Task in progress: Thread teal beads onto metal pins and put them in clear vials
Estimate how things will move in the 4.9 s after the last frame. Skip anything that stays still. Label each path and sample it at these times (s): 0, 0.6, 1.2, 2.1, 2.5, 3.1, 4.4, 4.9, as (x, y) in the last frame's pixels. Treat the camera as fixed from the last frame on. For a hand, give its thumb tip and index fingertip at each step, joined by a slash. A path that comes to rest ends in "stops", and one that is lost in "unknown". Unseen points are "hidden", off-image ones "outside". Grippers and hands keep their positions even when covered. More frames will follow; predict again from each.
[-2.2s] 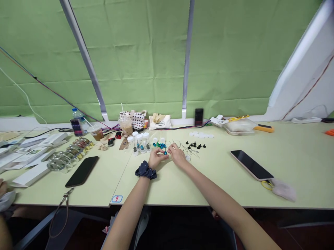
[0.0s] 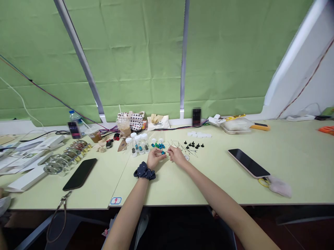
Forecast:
metal pin: (166, 153) (167, 154) (166, 158) (168, 159) (168, 159) hidden hidden hidden
small black stopper: hidden hidden hidden hidden (188, 146) (171, 148) (166, 152) (166, 152)
right hand: (169, 151)/(168, 154) (169, 152)/(168, 156) (168, 157)/(168, 158) (181, 144)/(180, 145) (189, 145)/(189, 144) (172, 148)/(173, 148) (166, 154)/(166, 152) (167, 150)/(168, 151)

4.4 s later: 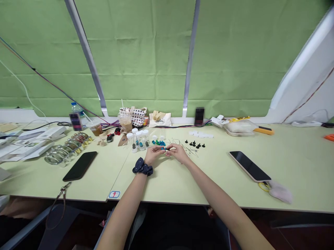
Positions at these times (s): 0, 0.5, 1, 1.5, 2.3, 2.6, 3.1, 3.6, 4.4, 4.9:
right hand: (166, 151)/(167, 149) (167, 147)/(169, 148) stops

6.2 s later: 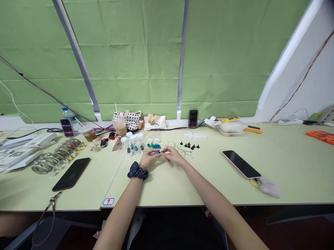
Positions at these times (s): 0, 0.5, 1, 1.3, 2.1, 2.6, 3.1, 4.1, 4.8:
right hand: (162, 152)/(163, 154) (163, 150)/(163, 155) (162, 150)/(163, 154) (162, 151)/(163, 155) (162, 151)/(163, 154) (163, 150)/(163, 155) (162, 151)/(163, 156) (162, 151)/(162, 147) (166, 146)/(163, 148)

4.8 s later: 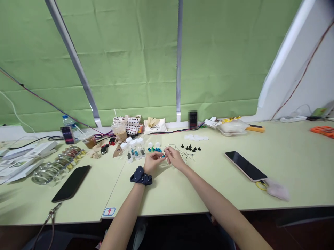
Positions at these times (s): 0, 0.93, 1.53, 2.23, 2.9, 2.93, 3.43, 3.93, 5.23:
teal bead: (163, 156) (179, 141) (177, 145) (170, 151) (167, 154) (167, 153) (157, 149) stops
clear vial: hidden (161, 137) (166, 154) (161, 156) (162, 158) (162, 158) (155, 154) stops
left hand: (165, 158)/(163, 155) (165, 141)/(165, 137) (166, 158)/(166, 152) (163, 159)/(164, 152) (164, 159)/(165, 153) (164, 159)/(165, 153) (156, 154)/(156, 150) (159, 157)/(158, 152) (155, 155)/(156, 150)
right hand: (166, 150)/(164, 152) (192, 136)/(186, 138) (188, 136)/(183, 140) (179, 141)/(175, 144) (177, 142)/(174, 145) (178, 141)/(174, 144) (165, 164)/(165, 162) (172, 152)/(171, 153) (184, 146)/(182, 145)

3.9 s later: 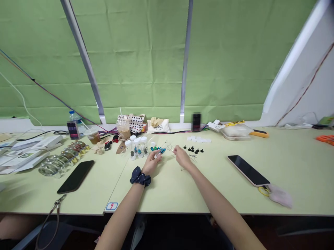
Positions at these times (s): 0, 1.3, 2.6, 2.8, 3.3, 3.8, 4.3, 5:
teal bead: (162, 151) (161, 149) (164, 152) (166, 154) (166, 157) (160, 158) (160, 157) (157, 156)
white vial cap: hidden hidden (177, 143) (176, 145) (174, 149) (164, 150) (164, 146) (160, 144)
left hand: (162, 156)/(161, 151) (158, 154)/(159, 150) (161, 156)/(162, 152) (162, 157)/(164, 153) (162, 157)/(164, 155) (159, 152)/(161, 158) (158, 152)/(161, 158) (154, 151)/(160, 156)
right hand: (175, 152)/(173, 153) (187, 147)/(185, 146) (175, 146)/(175, 142) (174, 147)/(172, 144) (169, 150)/(172, 150) (161, 149)/(162, 149) (161, 147)/(163, 147) (157, 146)/(159, 144)

